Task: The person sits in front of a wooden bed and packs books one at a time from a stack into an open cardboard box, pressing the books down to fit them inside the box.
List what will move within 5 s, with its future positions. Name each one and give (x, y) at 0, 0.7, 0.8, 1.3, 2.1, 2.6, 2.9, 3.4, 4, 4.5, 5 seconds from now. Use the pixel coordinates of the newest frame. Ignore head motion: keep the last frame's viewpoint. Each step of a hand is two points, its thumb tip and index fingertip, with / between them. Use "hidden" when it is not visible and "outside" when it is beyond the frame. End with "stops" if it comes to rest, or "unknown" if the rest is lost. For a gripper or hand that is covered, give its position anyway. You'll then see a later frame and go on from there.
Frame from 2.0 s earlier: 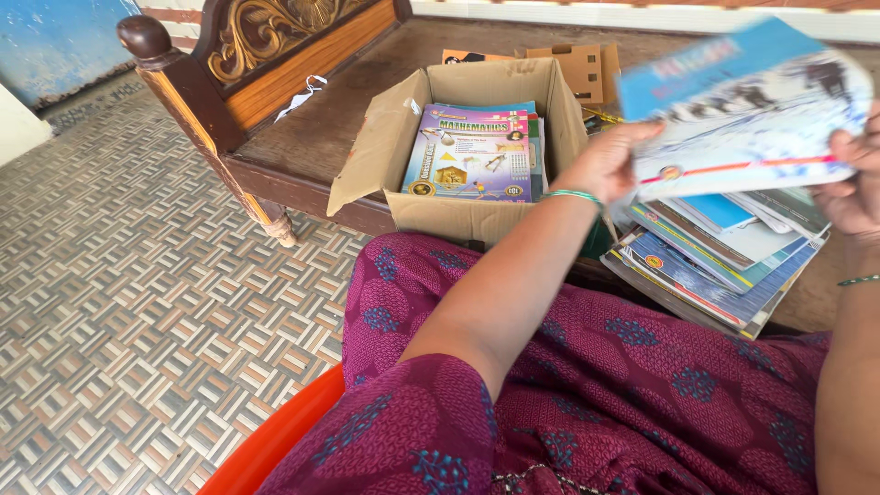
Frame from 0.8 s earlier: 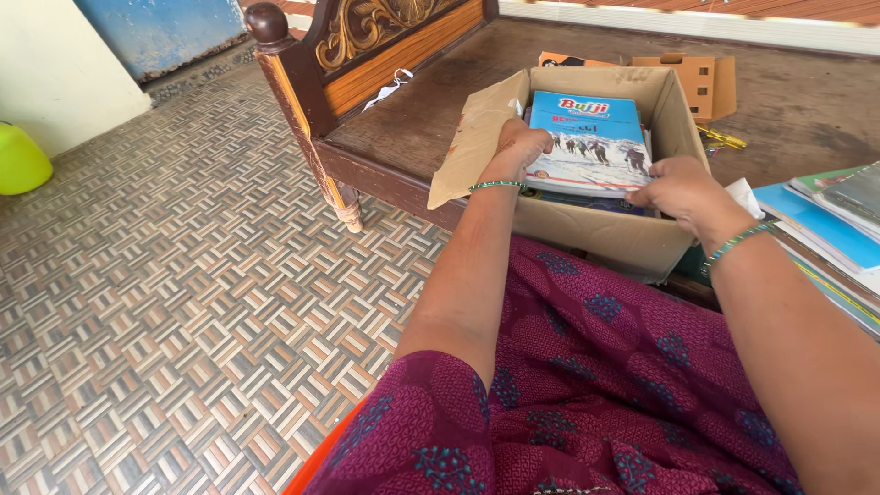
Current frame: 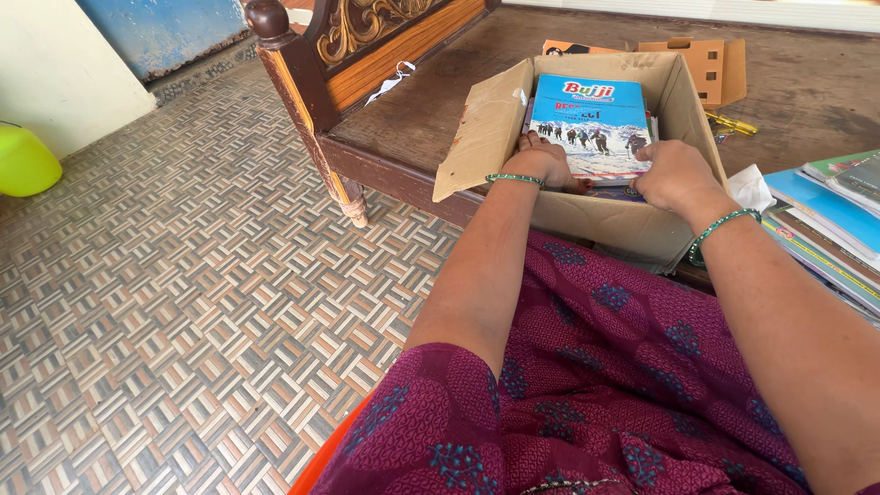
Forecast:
blue Bujji notebook with snowy mountaineers cover: (590, 127) (589, 129) (591, 130) (594, 129) (603, 133) (609, 133) (596, 131) (587, 132) (583, 120) (594, 129) (603, 102)
dark green notebook with white heron cover: (863, 176) (863, 176) (863, 176) (863, 176) (863, 176) (863, 176) (863, 176) (863, 176) (863, 176) (863, 176) outside
left hand: (590, 194)/(550, 157) (604, 156)/(557, 154) (597, 139)/(548, 137) (568, 116)/(549, 130) (558, 146)/(549, 144) (575, 166)/(551, 151) (554, 142)/(546, 138) (553, 127)/(545, 119) (598, 194)/(563, 160) (598, 158)/(567, 144) (864, 196)/(835, 193)
right hand: (634, 186)/(639, 158) (627, 179)/(652, 188) (628, 180)/(648, 190) (638, 172)/(642, 174) (638, 177)/(654, 178) (635, 188)/(655, 170) (635, 191)/(642, 164) (635, 186)/(646, 145) (635, 185)/(633, 166) (768, 151)/(771, 144) outside

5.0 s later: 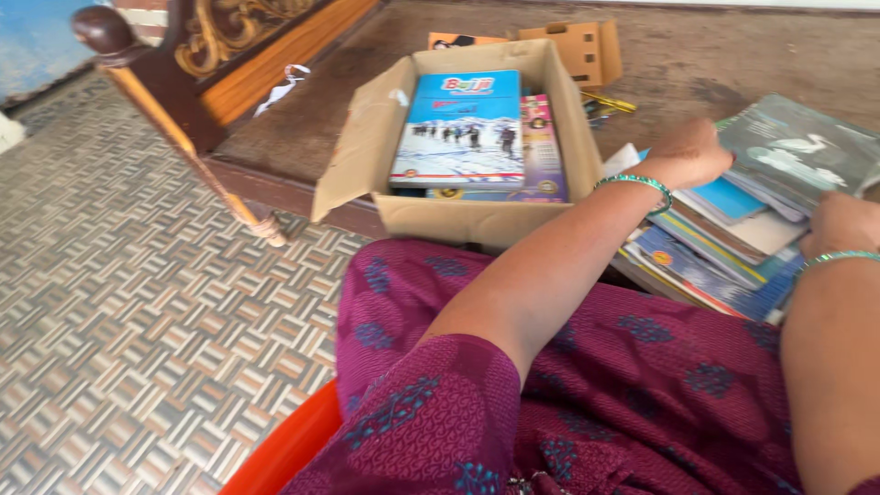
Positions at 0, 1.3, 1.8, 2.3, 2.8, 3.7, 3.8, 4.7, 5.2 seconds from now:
dark green notebook with white heron cover: (797, 151) (721, 33) (487, 121) (479, 133) (473, 133) (472, 131) (473, 131) (425, 98) (425, 98)
green book with colorful ring of hands cover: hidden hidden (718, 144) (718, 144) (718, 144) (718, 144) (718, 144) (772, 150) (772, 153)
left hand: (729, 160)/(707, 158) (610, 55)/(645, 66) (456, 138)/(455, 131) (448, 151)/(443, 146) (439, 142)/(440, 142) (477, 160)/(449, 152) (478, 160)/(448, 155) (675, 145)/(653, 136) (721, 178)/(696, 194)
right hand: (809, 194)/(828, 192) (770, 116)/(773, 114) (552, 154)/(562, 167) (544, 169)/(569, 168) (534, 170)/(547, 161) (539, 174)/(542, 163) (538, 173)/(542, 164) (796, 191)/(793, 189) (781, 180)/(787, 171)

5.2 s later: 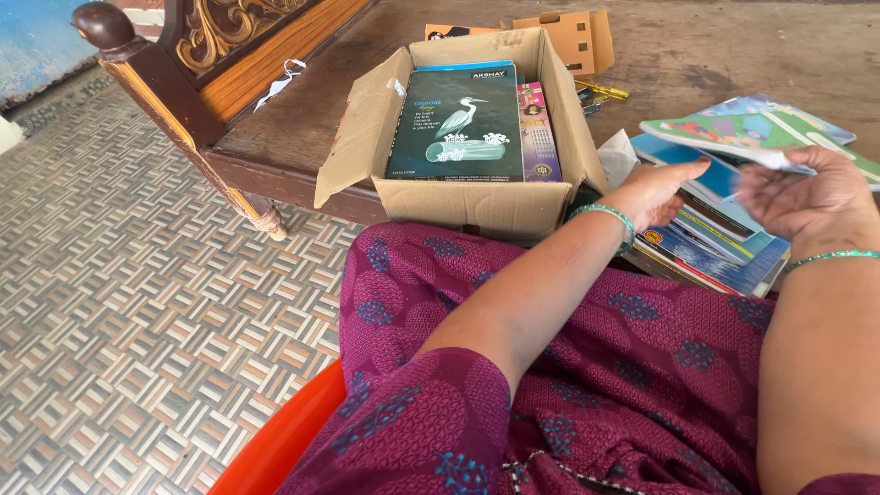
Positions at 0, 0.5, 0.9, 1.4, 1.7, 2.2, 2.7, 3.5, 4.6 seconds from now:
green book with colorful ring of hands cover: (763, 138) (749, 109) (719, 76) (540, 94) (502, 122) (505, 123) (510, 123) (507, 121) (489, 128)
left hand: (714, 163)/(691, 180) (710, 132)/(699, 149) (633, 74)/(635, 70) (464, 101)/(461, 108) (442, 125)/(443, 130) (445, 123)/(442, 122) (450, 126)/(448, 124) (450, 129)/(445, 125) (710, 217)/(712, 194)
right hand: (773, 165)/(780, 156) (761, 157)/(768, 140) (740, 150)/(741, 117) (598, 125)/(601, 124) (557, 132)/(578, 132) (566, 133)/(574, 131) (595, 124)/(595, 124) (610, 133)/(608, 128) (737, 184)/(733, 185)

